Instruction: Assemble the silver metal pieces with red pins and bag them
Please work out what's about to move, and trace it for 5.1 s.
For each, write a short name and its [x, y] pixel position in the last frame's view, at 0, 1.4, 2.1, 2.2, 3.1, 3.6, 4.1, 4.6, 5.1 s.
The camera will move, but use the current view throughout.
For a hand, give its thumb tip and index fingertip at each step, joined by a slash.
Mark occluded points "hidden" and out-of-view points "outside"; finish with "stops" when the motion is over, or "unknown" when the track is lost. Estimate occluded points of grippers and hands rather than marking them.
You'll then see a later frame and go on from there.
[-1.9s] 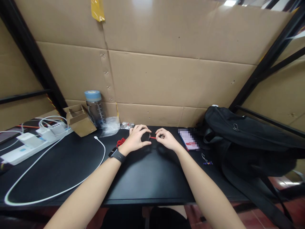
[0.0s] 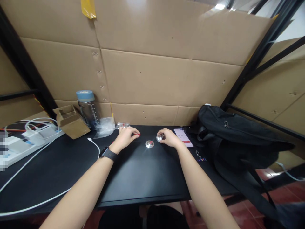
silver metal disc: [150, 144] [150, 144] [150, 144] [150, 144] [150, 144] [141, 145] [141, 142] [143, 132] [143, 132]
red pin: [150, 142] [150, 142] hidden hidden hidden hidden [141, 140] [142, 132] [143, 132]
silver metal disc: [160, 137] [148, 135] [149, 137] [149, 138] [149, 142] [149, 144] [150, 144] [151, 130] [147, 132]
red pin: [139, 135] [147, 135] [148, 137] [147, 138] [147, 141] [150, 142] [152, 142] [153, 130] [149, 132]
left hand: [139, 136]/[139, 135] [146, 135]/[146, 136] [148, 137]/[147, 138] [146, 134]/[148, 134] [146, 141]/[146, 142] [142, 142]/[141, 145] [139, 139]/[139, 142] [141, 132]/[142, 134] [142, 132]/[143, 134]
right hand: [161, 142]/[158, 136] [148, 138]/[147, 139] [150, 140]/[149, 142] [150, 140]/[150, 142] [150, 141]/[149, 140] [153, 143]/[151, 144] [154, 142]/[153, 144] [154, 130]/[154, 131] [150, 132]/[150, 134]

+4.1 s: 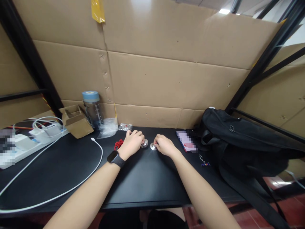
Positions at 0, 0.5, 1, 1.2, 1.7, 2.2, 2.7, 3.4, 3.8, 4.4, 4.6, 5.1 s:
silver metal disc: [145, 144] [147, 134] [147, 134] [147, 133] [148, 134] [149, 134] [149, 136] [151, 136] [153, 135] [160, 130] stops
red pin: [143, 142] [145, 134] [145, 134] [146, 134] hidden hidden hidden [149, 137] [150, 136] [156, 132] [157, 132] [156, 134]
silver metal disc: [153, 146] [154, 132] [150, 134] [150, 133] [150, 134] [150, 134] [151, 136] [153, 136] [154, 135] [160, 131] stops
red pin: [154, 144] [156, 132] [152, 134] [152, 134] [152, 135] [152, 135] [153, 136] [155, 136] [157, 135] [162, 132] stops
small clear plastic bag: hidden hidden hidden hidden hidden hidden hidden hidden [104, 129] [142, 133] [142, 139] [142, 139]
left hand: [141, 140]/[142, 144] [144, 134]/[145, 136] [145, 134]/[146, 135] [146, 133]/[146, 136] [147, 134]/[147, 137] [147, 135]/[147, 136] [148, 137]/[147, 139] [109, 137]/[107, 134] [105, 131]/[104, 131] [148, 142]/[149, 140] [139, 138]/[145, 138] [141, 142]/[145, 141]
right hand: [156, 144]/[156, 147] [157, 132]/[157, 134] [153, 134]/[153, 136] [153, 134]/[152, 135] [151, 134]/[152, 135] [151, 134]/[152, 136] [149, 141]/[148, 132] [151, 140]/[151, 132] [153, 139]/[152, 131] [158, 134]/[158, 127] [158, 135]/[158, 128] [157, 137]/[156, 130]

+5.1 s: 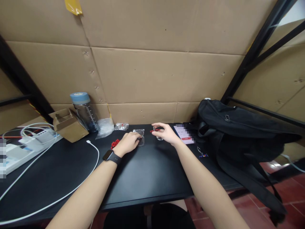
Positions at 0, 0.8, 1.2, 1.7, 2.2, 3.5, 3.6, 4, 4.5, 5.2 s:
silver metal disc: [154, 129] [152, 141] hidden hidden hidden hidden hidden hidden hidden hidden
silver metal disc: [155, 129] [153, 141] hidden hidden hidden hidden hidden hidden hidden hidden
small clear plastic bag: [139, 137] [143, 138] [142, 137] [142, 136] [143, 135] [144, 139] [144, 138] [145, 134] [146, 140] [146, 139]
left hand: [138, 140]/[142, 138] [145, 143]/[144, 142] [144, 144]/[147, 140] [142, 144]/[146, 141] [142, 146]/[146, 139] [143, 147]/[142, 139] [144, 144]/[142, 138] [140, 137]/[140, 138] [140, 141]/[144, 138] [141, 138]/[141, 139]
right hand: [153, 134]/[152, 126] [150, 150]/[151, 145] [147, 147]/[148, 144] [147, 145]/[149, 142] [146, 143]/[149, 140] [149, 137]/[149, 138] [150, 136]/[149, 137] [151, 136]/[151, 136] [154, 139]/[149, 140] [150, 138]/[147, 136]

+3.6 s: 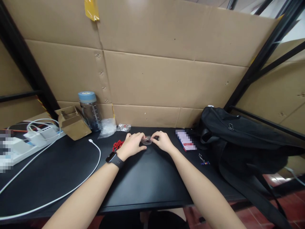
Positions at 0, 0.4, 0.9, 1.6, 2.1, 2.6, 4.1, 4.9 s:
small clear plastic bag: [147, 141] [148, 137] [149, 142] [149, 142] [148, 143] [136, 132] [137, 128] [137, 128]
silver metal disc: hidden hidden hidden hidden hidden [162, 140] [162, 139] [151, 138]
left hand: [146, 147]/[144, 141] [142, 140]/[143, 140] [142, 144]/[146, 140] [143, 140]/[143, 142] [143, 143]/[144, 142] [118, 130]/[120, 130] [125, 146]/[126, 147] [143, 139]/[141, 140]
right hand: [152, 140]/[151, 140] [154, 139]/[153, 139] [156, 143]/[151, 143] [152, 141]/[149, 139] [151, 145]/[150, 142] [141, 134]/[138, 132] [164, 144]/[161, 134] [151, 145]/[150, 135]

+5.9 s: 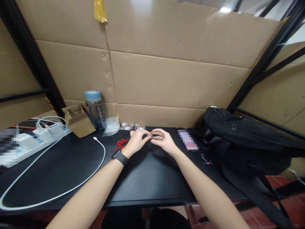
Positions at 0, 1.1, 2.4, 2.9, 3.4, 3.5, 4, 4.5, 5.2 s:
silver metal disc: [152, 135] [154, 137] [155, 145] stops
red pin: [151, 135] hidden [152, 143] stops
silver metal disc: hidden hidden [164, 139] [160, 134] [153, 135] stops
red pin: hidden hidden [144, 137] [150, 135] [152, 137] stops
left hand: [151, 137]/[151, 138] [150, 138]/[152, 138] [144, 137]/[145, 138] [149, 133]/[149, 133] [153, 139]/[152, 137] [153, 140]/[152, 139] [152, 139]/[152, 139] stops
right hand: [153, 142]/[153, 132] [153, 139]/[153, 141] [166, 142]/[163, 138] [160, 138]/[160, 133] [155, 139]/[155, 132] [154, 140]/[154, 133] [154, 141]/[153, 133] [154, 142]/[152, 134] [156, 138]/[155, 138]

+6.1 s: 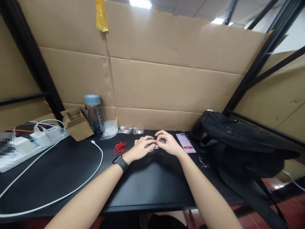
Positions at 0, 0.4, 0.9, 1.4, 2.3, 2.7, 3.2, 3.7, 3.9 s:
silver metal disc: [155, 147] [155, 147] [150, 148] [148, 144] [148, 138] [146, 139] [155, 136] [165, 130] [169, 131]
red pin: [150, 146] [150, 146] [148, 146] [146, 142] hidden hidden [152, 134] [161, 129] [164, 130]
silver metal disc: [157, 142] [156, 147] [156, 154] [154, 147] [152, 138] [150, 139] [155, 134] [164, 130] [167, 130]
red pin: [155, 144] [157, 146] [157, 151] [156, 145] [153, 138] hidden hidden hidden hidden
small clear plastic bag: hidden hidden hidden hidden hidden hidden [110, 128] [110, 121] [138, 133]
left hand: [155, 145]/[158, 143] [150, 141]/[154, 140] [149, 146]/[149, 148] [147, 141]/[147, 142] [148, 137]/[148, 139] [147, 137]/[147, 139] [114, 137]/[113, 131] [114, 124]/[114, 125] [138, 137]/[138, 139]
right hand: [158, 143]/[158, 145] [160, 145]/[159, 146] [159, 154]/[156, 151] [157, 147]/[156, 148] [153, 139]/[154, 139] [153, 138]/[150, 133] [156, 135]/[155, 130] [164, 130]/[164, 125] [165, 130]/[165, 124]

